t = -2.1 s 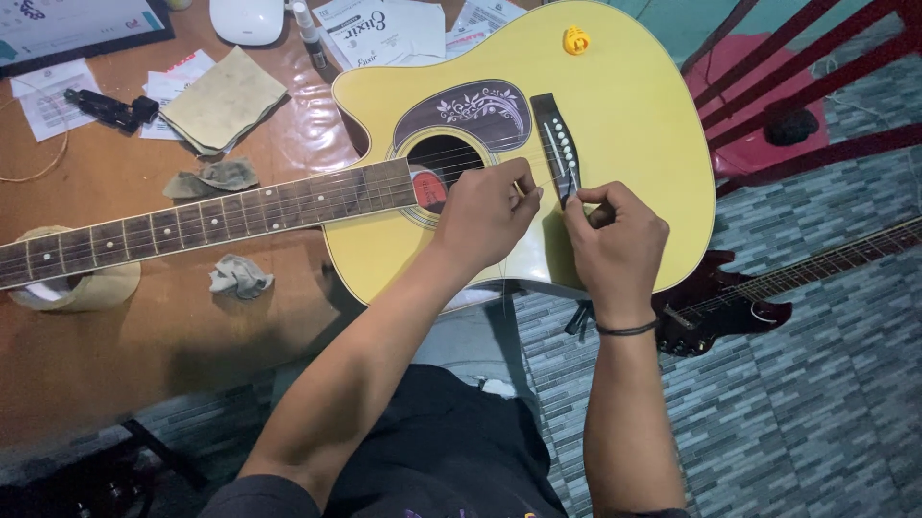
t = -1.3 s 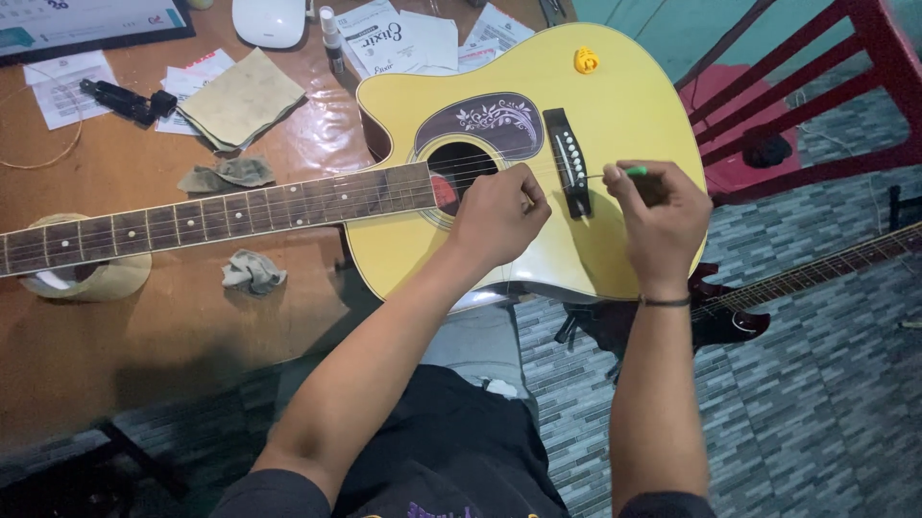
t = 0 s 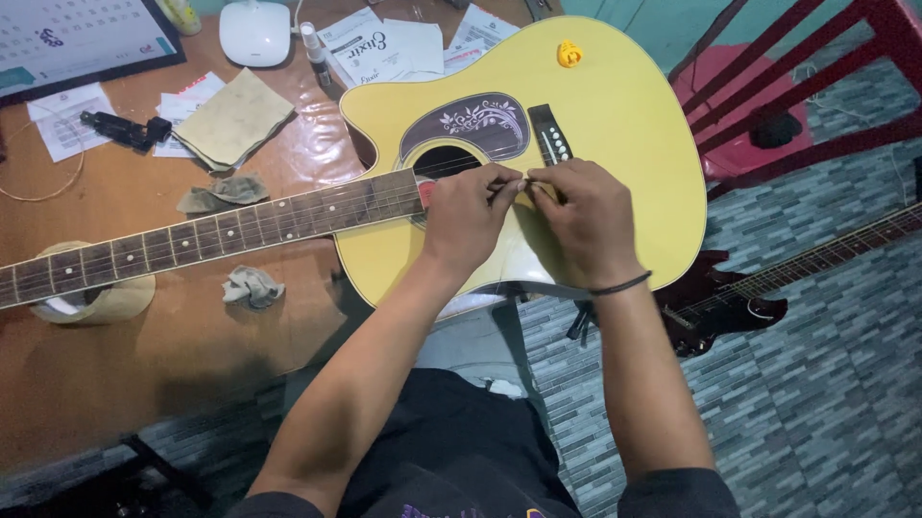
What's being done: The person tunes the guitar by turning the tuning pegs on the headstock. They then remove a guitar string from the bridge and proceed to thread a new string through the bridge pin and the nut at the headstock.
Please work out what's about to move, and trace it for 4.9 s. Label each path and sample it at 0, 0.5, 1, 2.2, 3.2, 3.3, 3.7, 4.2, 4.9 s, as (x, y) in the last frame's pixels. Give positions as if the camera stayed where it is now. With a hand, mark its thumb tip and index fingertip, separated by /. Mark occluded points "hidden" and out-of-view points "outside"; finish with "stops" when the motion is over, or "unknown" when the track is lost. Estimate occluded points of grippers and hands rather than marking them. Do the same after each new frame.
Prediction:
thin metal guitar string: (524, 180) (516, 231) (520, 228) (521, 226) (523, 228) (520, 230) (539, 205) (566, 181) (280, 135)
left hand: (514, 181)/(518, 177) (527, 180)/(528, 176) (521, 169)/(525, 164) (533, 171)/(528, 172) (524, 182)/(517, 181) (525, 183)/(517, 179) (516, 173)/(509, 177) (541, 173)/(559, 181) (243, 161)/(253, 165)
right hand: (534, 188)/(531, 177) (585, 171)/(581, 163) (583, 172)/(575, 160) (582, 172)/(574, 158) (575, 171)/(572, 159) (577, 165)/(575, 160) (578, 159)/(579, 160) (591, 155)/(593, 156) (317, 109)/(337, 110)

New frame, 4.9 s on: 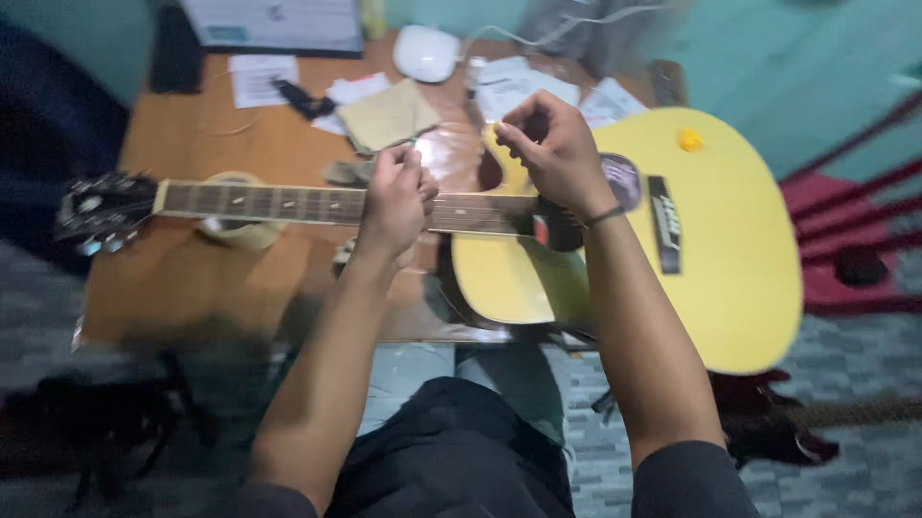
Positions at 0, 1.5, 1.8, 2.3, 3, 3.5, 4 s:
thin metal guitar string: (454, 137) hidden (491, 211) (480, 233) (472, 249) (468, 254) (455, 347)
left hand: (415, 148)/(418, 154) (450, 172)/(457, 149) (503, 228)/(530, 237) (306, 175)/(332, 230) (414, 217)/(405, 263) (464, 229)/(458, 270) (436, 251)/(446, 300)
right hand: (495, 124)/(510, 130) outside (481, 372)/(480, 313) (820, 332)/(807, 320) (535, 243)/(526, 223) (492, 272)/(477, 238) (540, 373)/(510, 349)

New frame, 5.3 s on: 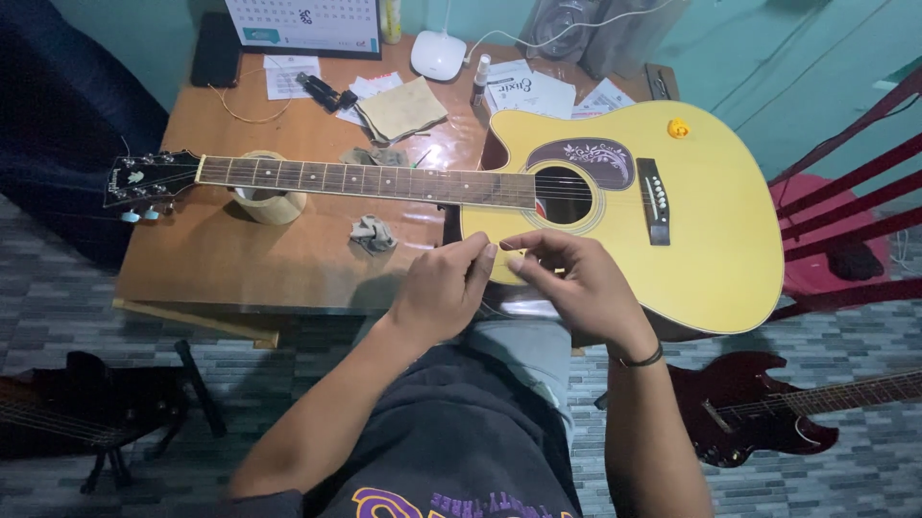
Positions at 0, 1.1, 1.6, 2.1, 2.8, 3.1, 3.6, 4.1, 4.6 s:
thin metal guitar string: (501, 256) (477, 302) (480, 296) (491, 265) (500, 234) (498, 226) (474, 268) (465, 276) (475, 273)
left hand: (496, 244)/(478, 276) (485, 260)/(480, 273) (484, 254)/(475, 273) (479, 253)/(483, 259) (477, 250)/(481, 257) (459, 235)/(462, 250) (469, 244)/(467, 225) (488, 232)/(484, 223) (498, 227)/(494, 219)
right hand: (511, 265)/(500, 248) (499, 280)/(488, 255) (499, 268)/(492, 256) (501, 272)/(496, 255) (523, 224)/(520, 222) (544, 213)/(541, 215) (501, 224)/(504, 222) (495, 227)/(497, 225) (504, 212)/(499, 204)

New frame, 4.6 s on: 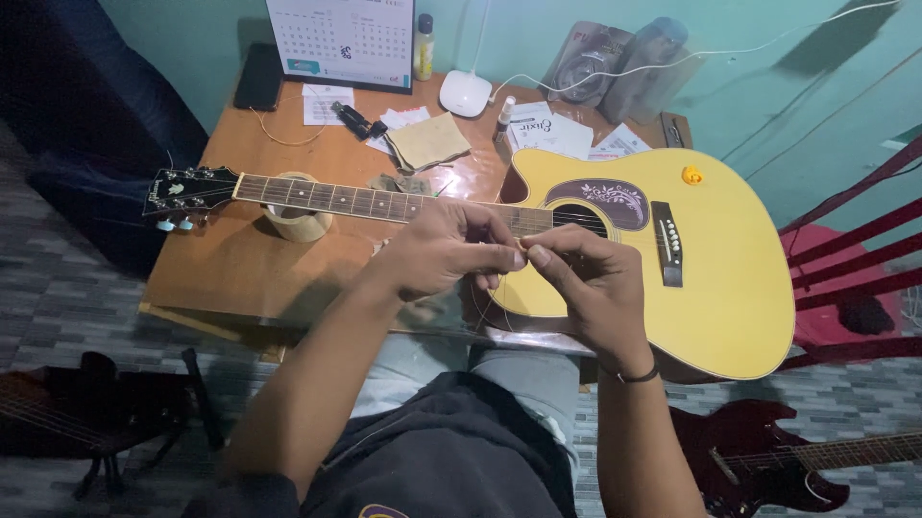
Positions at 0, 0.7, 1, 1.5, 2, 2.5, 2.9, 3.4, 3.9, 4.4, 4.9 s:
thin metal guitar string: (497, 305) (496, 253) (496, 224) (492, 225) (519, 263) (529, 248) (524, 246) (468, 326) (464, 274) (480, 306) (495, 323)
left hand: (521, 263)/(517, 256) (484, 186)/(478, 196) (445, 184)/(437, 196) (450, 197)/(435, 211) (504, 257)/(496, 259) (519, 275)/(519, 276) (523, 269)/(520, 256) (504, 259)/(498, 265) (466, 223)/(462, 232) (420, 206)/(407, 221) (427, 209)/(421, 224)
right hand: (528, 249)/(524, 242) (553, 291)/(528, 271) (652, 281)/(633, 274) (504, 348)/(492, 329) (539, 271)/(554, 257) (541, 291)/(531, 254) (533, 293)/(527, 250) (515, 299)/(507, 258) (482, 336)/(436, 321) (664, 329)/(627, 320) (608, 292)/(580, 327)

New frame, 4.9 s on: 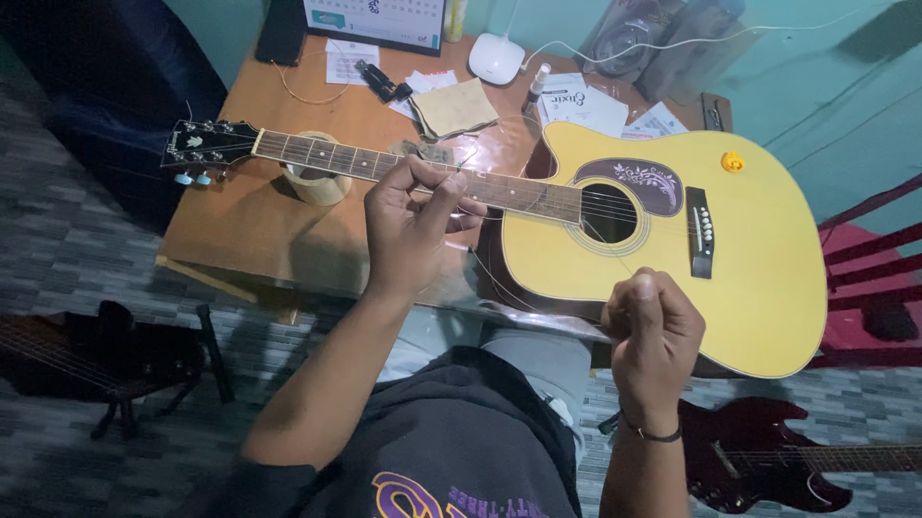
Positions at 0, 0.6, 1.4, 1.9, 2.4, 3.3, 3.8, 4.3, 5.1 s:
thin metal guitar string: (526, 302) (536, 208) (515, 201) (535, 206) (518, 256) (514, 301) (505, 286) (543, 296) (523, 319)
left hand: (463, 177)/(454, 192) (501, 208)/(491, 217) (409, 156)/(400, 169) (400, 150)/(391, 175) (453, 173)/(445, 193) (509, 218)/(502, 231) (483, 210)/(468, 223) (509, 219)/(499, 232) (545, 272)/(534, 276)
right hand: (650, 279)/(614, 313) (584, 214)/(570, 241) (633, 240)/(613, 237) (696, 243)/(689, 239) (644, 245)/(646, 252) (620, 249)/(582, 239) (791, 244)/(795, 254) (605, 284)/(641, 262) (563, 266)/(565, 246)

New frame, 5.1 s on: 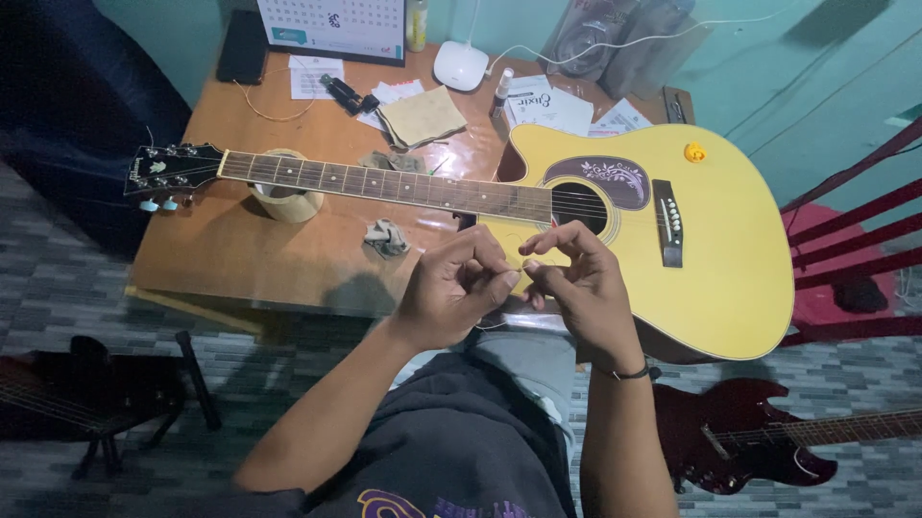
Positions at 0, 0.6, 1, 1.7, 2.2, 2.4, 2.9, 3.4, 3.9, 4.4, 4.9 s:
thin metal guitar string: (497, 322) (529, 314) (524, 285) (508, 310) (493, 305) (498, 308) (535, 314) (525, 312) (497, 329) (511, 329) (502, 311)
left hand: (514, 275)/(504, 279) (481, 242)/(478, 249) (463, 222)/(454, 232) (501, 228)/(498, 230) (514, 247)/(513, 244) (503, 243)/(505, 241) (492, 243)/(491, 237) (485, 231)/(481, 230) (514, 257)/(513, 255) stops
right hand: (534, 267)/(534, 248) (637, 222)/(635, 205) (752, 240)/(763, 226) (527, 254)/(541, 232) (512, 261)/(505, 242) (523, 268)/(516, 251) (660, 223)/(669, 205) (647, 254)/(648, 247) (529, 289)/(524, 271) (522, 272)/(535, 252) (541, 260)/(525, 247)

